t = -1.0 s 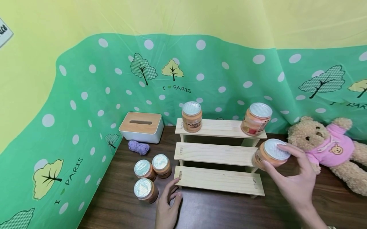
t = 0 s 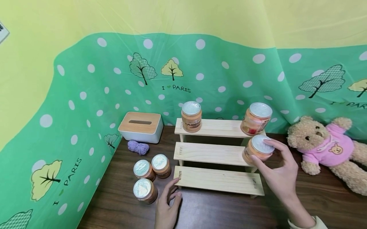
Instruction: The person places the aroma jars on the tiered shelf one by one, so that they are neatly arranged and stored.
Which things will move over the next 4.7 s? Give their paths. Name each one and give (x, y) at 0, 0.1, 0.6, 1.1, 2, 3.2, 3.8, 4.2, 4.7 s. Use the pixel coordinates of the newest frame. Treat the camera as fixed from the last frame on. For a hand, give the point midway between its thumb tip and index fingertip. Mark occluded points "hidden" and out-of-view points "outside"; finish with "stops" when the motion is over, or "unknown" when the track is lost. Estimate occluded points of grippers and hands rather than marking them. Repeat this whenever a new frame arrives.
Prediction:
right hand: (266, 150) (266, 150) (265, 149) (266, 150) (281, 170) (267, 186) (264, 187) stops

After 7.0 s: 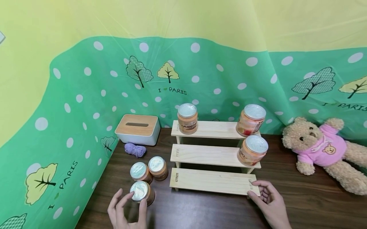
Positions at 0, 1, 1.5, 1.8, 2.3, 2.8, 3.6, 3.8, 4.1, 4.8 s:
orange aroma jar with silver lid: (142, 193) (142, 192) (142, 192) (142, 193) (143, 194) (146, 196) (153, 197) (154, 193) (158, 189) (166, 175)
left hand: (143, 198) (148, 196) (148, 196) (148, 196) (150, 198) (153, 199) (161, 199) (162, 197) (167, 193) (175, 177)

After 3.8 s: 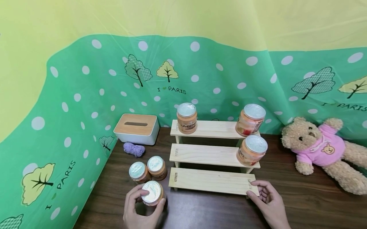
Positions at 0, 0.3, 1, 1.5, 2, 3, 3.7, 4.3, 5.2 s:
orange aroma jar with silver lid: (153, 193) (157, 189) (165, 174) (172, 162) (178, 153) (184, 146) stops
left hand: (161, 197) (166, 193) (174, 177) (181, 163) (186, 154) (193, 147) (195, 145) (195, 146) (186, 155)

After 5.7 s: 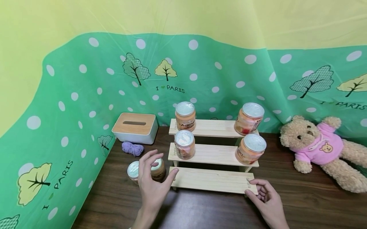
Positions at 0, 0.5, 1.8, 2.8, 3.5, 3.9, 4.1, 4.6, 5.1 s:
left hand: (176, 163) (166, 170) (144, 172) (144, 172) (141, 174) (141, 175) (140, 175) (136, 175) (144, 177)

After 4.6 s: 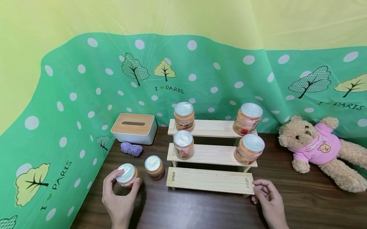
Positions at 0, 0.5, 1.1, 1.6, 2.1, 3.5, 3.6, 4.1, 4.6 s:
orange aroma jar with silver lid: (128, 176) (134, 176) (155, 180) (183, 185) (205, 186) (231, 182) (232, 182) (234, 182) (238, 179)
left hand: (135, 176) (142, 177) (164, 182) (194, 189) (216, 189) (244, 184) (244, 183) (241, 180) (244, 178)

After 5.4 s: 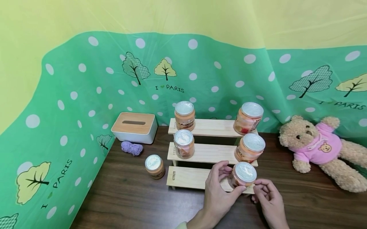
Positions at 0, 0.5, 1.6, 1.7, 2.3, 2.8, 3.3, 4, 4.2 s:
left hand: (244, 175) (244, 176) (212, 182) (209, 182) (185, 181) (164, 172) (156, 168) (160, 168) (161, 167)

